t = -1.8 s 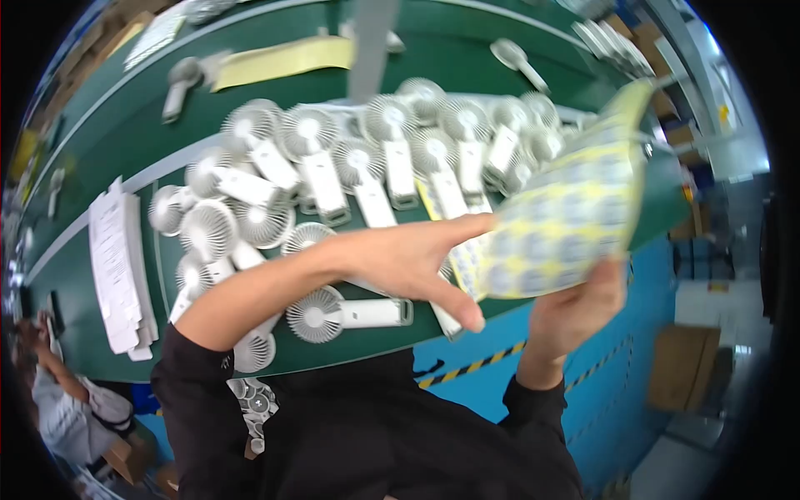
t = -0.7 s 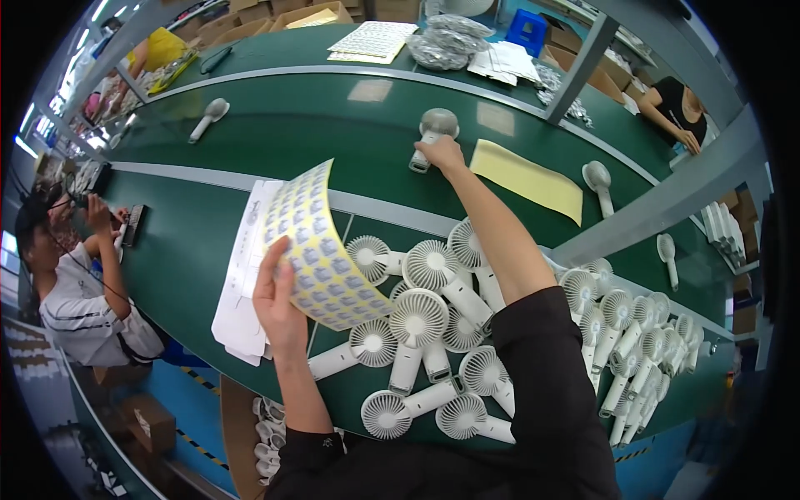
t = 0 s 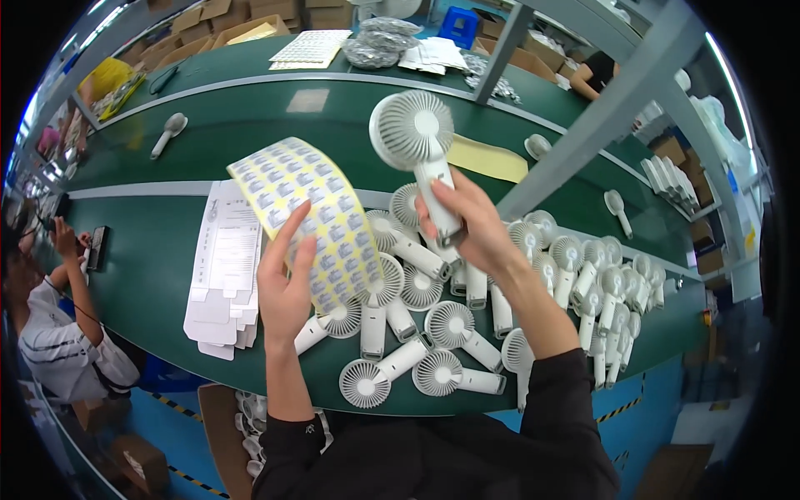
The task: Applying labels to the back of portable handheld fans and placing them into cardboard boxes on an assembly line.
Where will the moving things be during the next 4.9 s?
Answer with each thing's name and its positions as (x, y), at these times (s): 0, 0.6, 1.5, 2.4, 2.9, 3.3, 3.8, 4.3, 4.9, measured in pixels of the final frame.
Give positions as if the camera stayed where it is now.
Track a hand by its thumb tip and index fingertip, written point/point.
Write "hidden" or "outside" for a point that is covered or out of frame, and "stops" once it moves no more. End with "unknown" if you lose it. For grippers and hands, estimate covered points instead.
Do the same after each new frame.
yellow sheet of round labels: (310, 222) (495, 243) (529, 253) (478, 258) (529, 340) (525, 337) (540, 336) (548, 319) (538, 308)
white handheld fan: (422, 156) (482, 264) (507, 282) (570, 342) (555, 356) (553, 357) stops
left hand: (312, 241)/(308, 208) (491, 277)/(482, 263) (512, 314)/(501, 289) (458, 259)/(457, 238) (518, 355)/(520, 335) (515, 347)/(516, 319) (542, 344)/(546, 323) (527, 376)/(546, 351) (513, 364)/(521, 346)
right hand: (436, 180)/(419, 176) (483, 292)/(451, 297) (490, 331)/(474, 297) (551, 366)/(550, 358) (546, 368)/(545, 369) (544, 369)/(543, 374) (529, 381)/(525, 369) (548, 359)/(542, 348) (527, 370)/(540, 362)

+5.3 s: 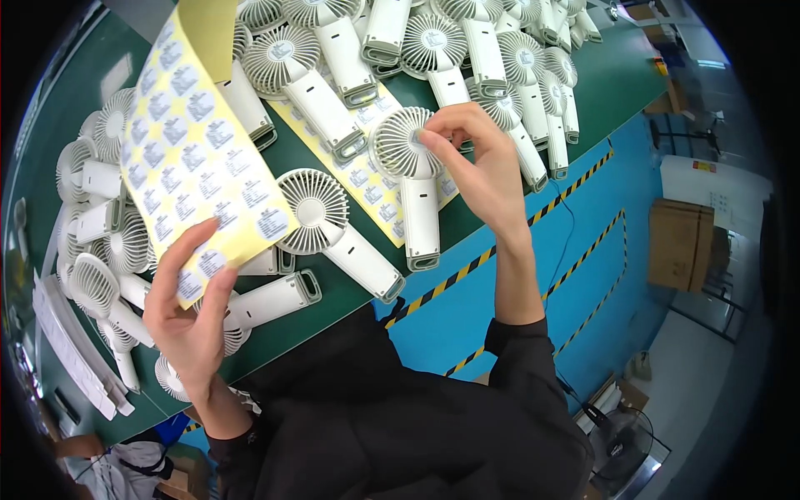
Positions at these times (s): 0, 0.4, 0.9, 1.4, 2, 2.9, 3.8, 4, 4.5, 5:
yellow sheet of round labels: (194, 162) (182, 163) (181, 160) (184, 160) (160, 182) (69, 323) (67, 341) (67, 343) hidden (145, 203)
white handheld fan: (415, 175) (415, 175) (415, 175) (415, 175) (415, 175) (127, 56) (168, 2) (168, 2) (168, 2) hidden
white handheld fan: (21, 225) (21, 225) (21, 225) (21, 225) (21, 225) (21, 225) hidden hidden hidden (406, 166)
left hand: (225, 269)/(204, 226) (203, 273)/(181, 234) (202, 271)/(180, 233) (203, 270)/(181, 231) (178, 294)/(153, 253) (90, 353)/(80, 332) (88, 364)/(77, 351) (90, 368)/(77, 353) unknown
right hand: (430, 139)/(432, 132) (428, 141)/(428, 136) (429, 142)/(429, 136) (428, 142)/(431, 137) (424, 123)/(425, 109) (98, 75)/(121, 74) (39, 165)/(47, 145) unknown

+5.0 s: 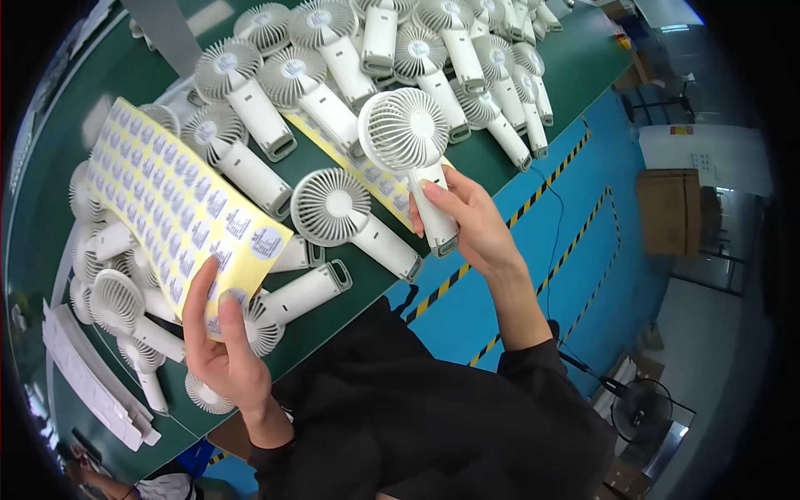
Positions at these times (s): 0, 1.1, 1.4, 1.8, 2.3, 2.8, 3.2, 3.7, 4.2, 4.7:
yellow sheet of round labels: (181, 206) (223, 186) (207, 190) (206, 190) (202, 189) (203, 192) (204, 190) (204, 190) (206, 197) (123, 279)
white handheld fan: (415, 157) (415, 166) (415, 166) (415, 166) (415, 166) (415, 166) (415, 166) (415, 166) (415, 166) (238, 77)
round printed label: hidden (291, 253) (399, 150) (416, 139) (424, 136) (423, 138) (422, 138) (421, 138) (419, 137) hidden
round printed label: hidden hidden (301, 237) (288, 241) (279, 247) (277, 249) (277, 249) (281, 250) (301, 260) (215, 316)
left hand: (220, 298)/(203, 262) (293, 283)/(282, 241) (273, 294)/(248, 252) (262, 292)/(237, 253) (254, 292)/(229, 254) (253, 291)/(227, 254) (253, 292)/(225, 254) (257, 295)/(228, 256) (267, 311)/(239, 273) (204, 365)/(168, 339)
right hand: (426, 181)/(408, 177) (316, 272)/(298, 261) (392, 168)/(395, 156) (426, 139)/(427, 133) (438, 136)/(438, 130) (434, 138)/(434, 134) (432, 138)/(433, 133) (429, 140)/(435, 134) (446, 125)/(457, 118) (257, 129)/(276, 87)

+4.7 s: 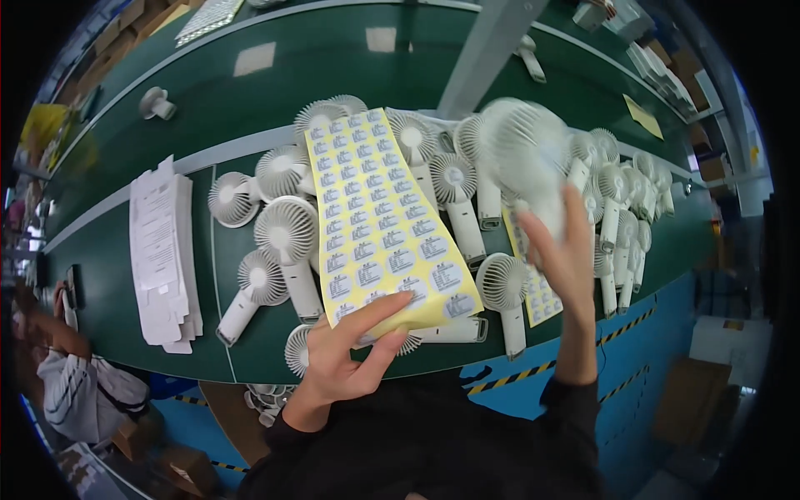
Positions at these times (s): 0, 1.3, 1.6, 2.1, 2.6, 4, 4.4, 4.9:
yellow sheet of round labels: (381, 225) (446, 232) (456, 236) (445, 221) (449, 227) (439, 216) (439, 241) (213, 254)
white handheld fan: (531, 172) hidden hidden hidden hidden hidden hidden (528, 56)
white handheld fan: (506, 297) (506, 297) (506, 297) (506, 297) (514, 309) (506, 305) (575, 277) (398, 42)
round printed label: (459, 305) (489, 297) (502, 291) (522, 276) (519, 287) (516, 284) hidden hidden
left hand: (399, 331)/(397, 295) (436, 301)/(441, 279) (445, 306)/(450, 285) (491, 293)/(496, 251) (502, 292)/(505, 254) (503, 291)/(500, 250) (478, 347)/(501, 311) (217, 372)/(199, 341)
right hand: (520, 210)/(533, 190) (485, 315)/(499, 278) (495, 301)/(509, 282) (532, 280)/(532, 272) (527, 291)/(529, 283) (529, 300)/(548, 292) (547, 319)/(558, 301) (385, 40)/(390, 52)

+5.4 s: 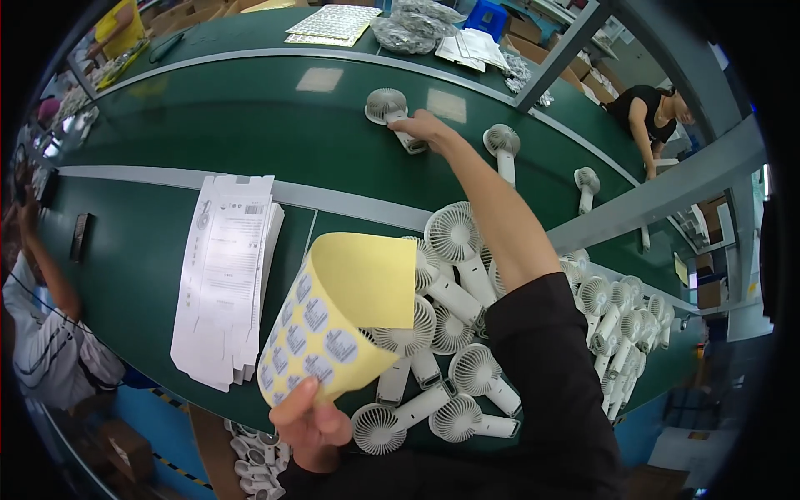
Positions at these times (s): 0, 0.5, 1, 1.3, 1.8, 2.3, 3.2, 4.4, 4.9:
yellow sheet of round labels: (331, 319) (372, 323) (471, 348) (505, 356) (518, 368) (514, 364) (505, 368) (494, 375) (503, 387)
white handheld fan: (394, 116) (585, 259) (611, 366) (588, 377) (545, 399) (538, 414) stops
round printed label: hidden hidden hidden hidden hidden (490, 421) (547, 402) stops
left hand: (322, 409)/(309, 377) (372, 384)/(373, 360) (461, 407)/(481, 387) (488, 408)/(499, 380) (506, 415)/(522, 393) (486, 422)/(516, 396) (490, 427)/(506, 388) (479, 430)/(493, 391) (491, 473)/(493, 419)
right hand: (393, 124)/(409, 124) (520, 207)/(508, 207) (572, 363)/(562, 343) (566, 385)/(560, 369) (535, 413)/(548, 406) (493, 428)/(507, 423) (552, 405)/(555, 402) (549, 399)/(554, 392) (526, 429)/(544, 426)

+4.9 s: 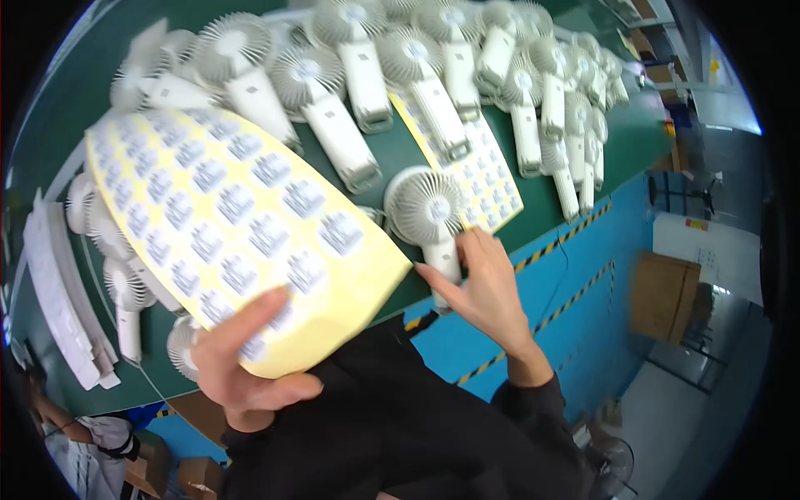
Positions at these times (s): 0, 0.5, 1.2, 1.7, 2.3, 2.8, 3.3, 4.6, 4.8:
yellow sheet of round labels: (244, 231) (153, 234) (136, 217) (171, 220) (185, 243) (204, 258) (209, 254) (162, 267) (114, 354)
white handheld fan: (431, 229) outside (64, 71) stops
white handheld fan: (317, 290) (317, 290) (317, 290) (317, 290) (312, 307) (309, 317) (312, 315) (384, 290) (324, 60)
round printed label: hidden hidden hidden (238, 306) (345, 319) (287, 306) (286, 306) hidden hidden
left hand: (318, 395)/(258, 296) (222, 355)/(183, 330) (211, 310)/(165, 273) (246, 302)/(200, 268) (268, 294)/(183, 257) (268, 286)/(186, 249) (264, 289)/(184, 244) (238, 368)/(160, 311) (174, 442)/(124, 407)
right hand: (433, 264)/(465, 249) (189, 4)/(200, 8) (233, 279)/(171, 264) (265, 295)/(235, 298) (357, 315)/(351, 311) (299, 301)/(293, 295) (297, 298)/(291, 293) (363, 343)/(375, 303) (286, 153)/(305, 117)

